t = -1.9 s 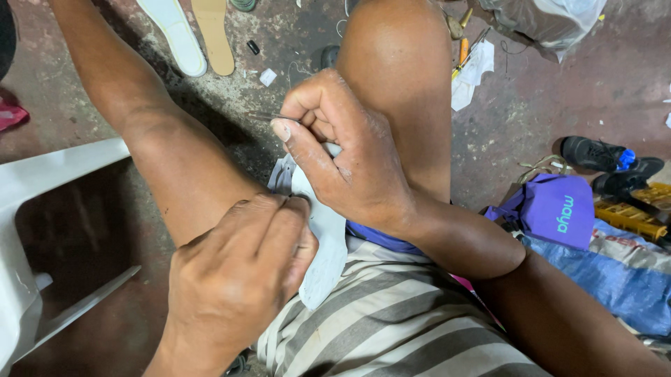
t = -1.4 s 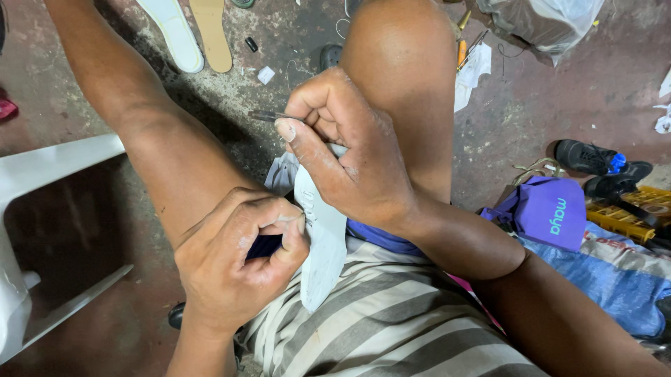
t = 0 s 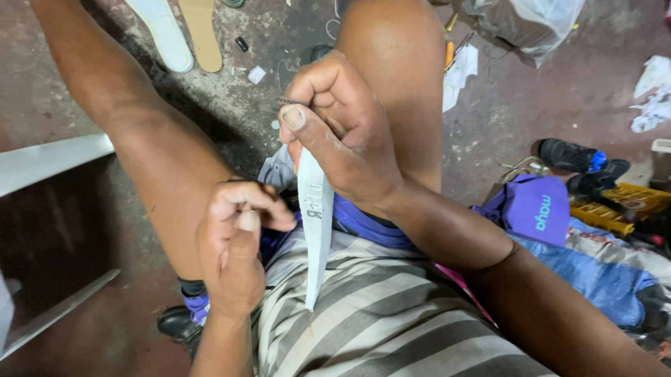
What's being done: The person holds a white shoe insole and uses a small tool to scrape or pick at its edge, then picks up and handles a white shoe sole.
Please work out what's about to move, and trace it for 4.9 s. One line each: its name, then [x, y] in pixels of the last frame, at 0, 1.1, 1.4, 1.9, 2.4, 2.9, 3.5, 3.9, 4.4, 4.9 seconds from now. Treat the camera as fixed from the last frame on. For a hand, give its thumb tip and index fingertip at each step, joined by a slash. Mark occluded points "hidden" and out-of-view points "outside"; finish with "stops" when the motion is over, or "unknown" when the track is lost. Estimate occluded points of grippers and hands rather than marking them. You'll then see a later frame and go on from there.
white shoe sole with side lettering: [317, 215] [308, 157] [312, 152] [309, 150] [308, 148] [309, 149] [308, 148] [310, 147] stops
small metal razor blade: [287, 102] [355, 145] [356, 142] [350, 144] [350, 143] [346, 142] [346, 151] [349, 143] [349, 141] [351, 150]
left hand: [259, 211]/[265, 194] [322, 196]/[317, 108] [322, 189]/[323, 101] [320, 186]/[322, 101] [317, 183]/[322, 104] [319, 185]/[321, 105] [318, 181]/[321, 102] [319, 180]/[320, 100] [320, 181]/[319, 104] [322, 185]/[321, 107]
right hand: [295, 120]/[304, 115] [368, 151]/[378, 148] [365, 154]/[375, 151] [353, 155]/[368, 158] [356, 157]/[366, 161] [353, 152]/[364, 157] [348, 163]/[361, 165] [349, 154]/[363, 158] [351, 149]/[363, 153] [349, 154]/[367, 153]

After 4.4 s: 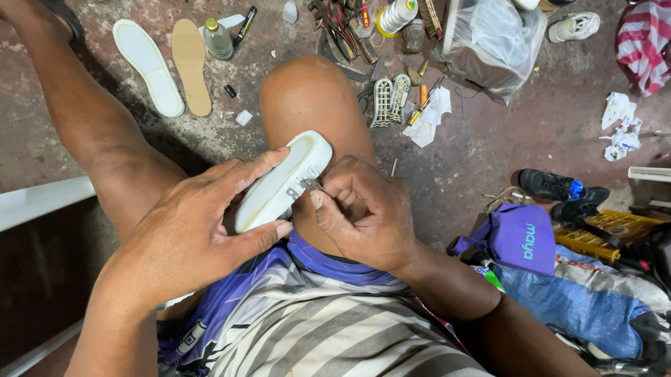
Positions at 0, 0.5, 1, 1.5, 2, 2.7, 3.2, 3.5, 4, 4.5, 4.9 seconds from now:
white shoe sole with side lettering: [275, 195] [278, 196] [284, 199] [287, 203] stops
small metal razor blade: [312, 186] [314, 197] [312, 204] [312, 207] [312, 208] [315, 208] [312, 206] [313, 206] [314, 197] [320, 193] [320, 194]
left hand: [284, 229]/[282, 153] [288, 232]/[284, 155] [293, 236]/[283, 156] [294, 242]/[283, 161] [295, 245]/[285, 163] [296, 242]/[287, 161] [296, 244]/[286, 163] [296, 241]/[285, 161] stops
right hand: [315, 194]/[327, 198] [313, 199]/[329, 200] [318, 215]/[331, 210] [320, 223]/[329, 216] [322, 226]/[329, 218] [327, 224]/[332, 214] [324, 224]/[331, 213] [325, 223]/[330, 211] [322, 205]/[338, 203] stops

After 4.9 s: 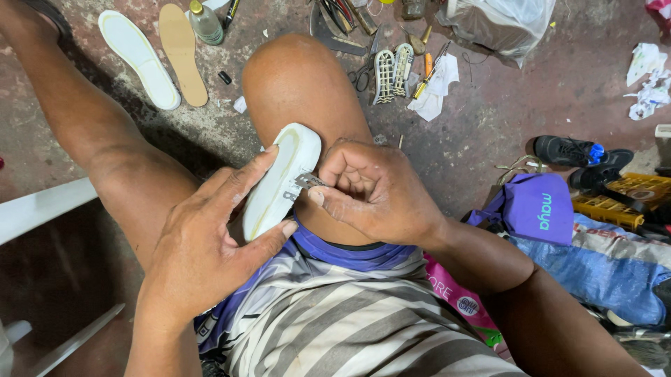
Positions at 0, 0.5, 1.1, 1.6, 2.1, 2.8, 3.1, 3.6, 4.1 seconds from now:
white shoe sole with side lettering: [276, 194] [275, 194] [283, 196] [297, 194] [292, 195] [303, 220] [287, 240] [270, 251] [274, 268]
small metal razor blade: [309, 182] [310, 183] [347, 138] [311, 82] [283, 97] [312, 76] [291, 85] [229, 154] [227, 165]
left hand: [289, 230]/[271, 149] [287, 232]/[271, 147] [294, 239]/[285, 152] [290, 221]/[270, 172] [295, 201]/[280, 194] [222, 206]/[224, 207] [245, 230]/[233, 225] [256, 277]/[247, 266] [232, 265]/[224, 261]
right hand: [316, 196]/[331, 193] [316, 197]/[328, 195] [343, 152]/[355, 153] [308, 101]/[318, 102] [286, 116]/[301, 107] [311, 96]/[315, 96] [290, 107]/[300, 105] [229, 172]/[248, 166] [233, 186]/[248, 175]

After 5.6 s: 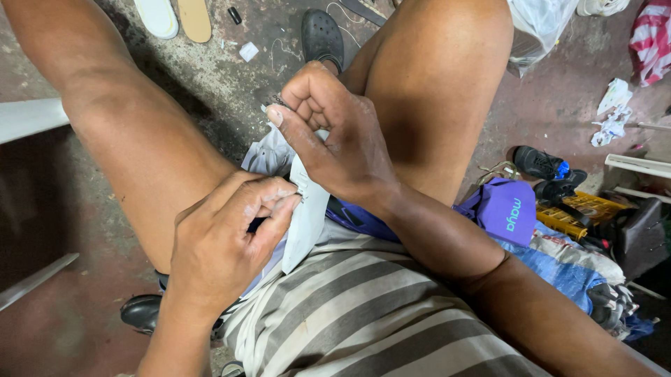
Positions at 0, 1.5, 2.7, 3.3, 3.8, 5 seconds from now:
white shoe sole with side lettering: [307, 209] [310, 196] [291, 145] [289, 115] [310, 108] [349, 113]
small metal razor blade: [276, 102] [292, 91] [520, 86] [518, 99] [412, 111] [387, 117]
left hand: [296, 200]/[285, 191] [328, 223]/[303, 152] [304, 180]/[290, 101] [292, 152]/[290, 73] [312, 150]/[317, 55] [353, 151]/[349, 74]
right hand: [273, 112]/[292, 113] [297, 106]/[308, 102] [517, 101]/[510, 101] [517, 110]/[504, 116] [412, 126]/[424, 116] [385, 131]/[408, 127]

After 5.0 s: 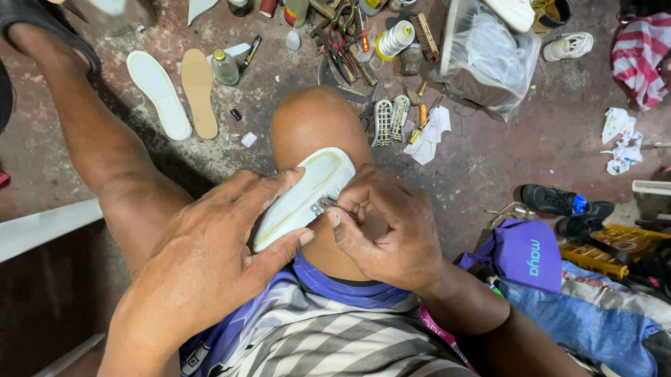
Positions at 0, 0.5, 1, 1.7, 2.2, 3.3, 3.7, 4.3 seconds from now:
small metal razor blade: [329, 203] [328, 201] [327, 200] [328, 199] [327, 198] [329, 201] [331, 204] [342, 205]
left hand: [299, 239]/[292, 176] [308, 234]/[298, 170] [304, 234]/[293, 175] [299, 234]/[289, 176] [299, 232]/[290, 172] [304, 228]/[295, 168] [304, 226]/[293, 167] [298, 229]/[288, 173]

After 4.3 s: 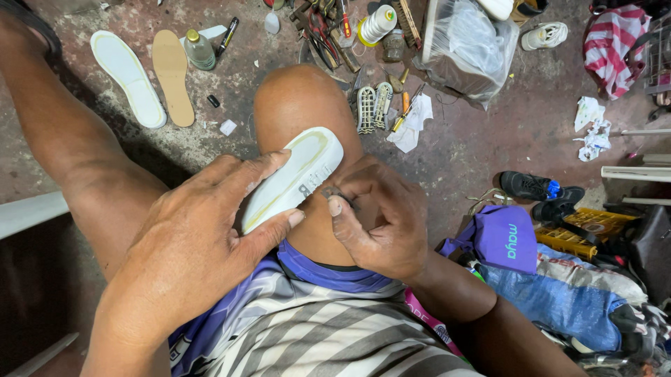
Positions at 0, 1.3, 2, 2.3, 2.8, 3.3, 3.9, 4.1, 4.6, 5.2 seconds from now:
small metal razor blade: [332, 193] [318, 193] [322, 195] [322, 194] [321, 196] [319, 193] [318, 193] [316, 192] [338, 191] [316, 196]
right hand: [331, 197]/[343, 195] [319, 201]/[333, 198] [322, 204]/[334, 196] [322, 202]/[335, 197] [321, 203]/[334, 200] [318, 201]/[333, 199] [321, 201]/[332, 198] [320, 202]/[330, 197] [330, 197]/[343, 192] [322, 206]/[326, 191]

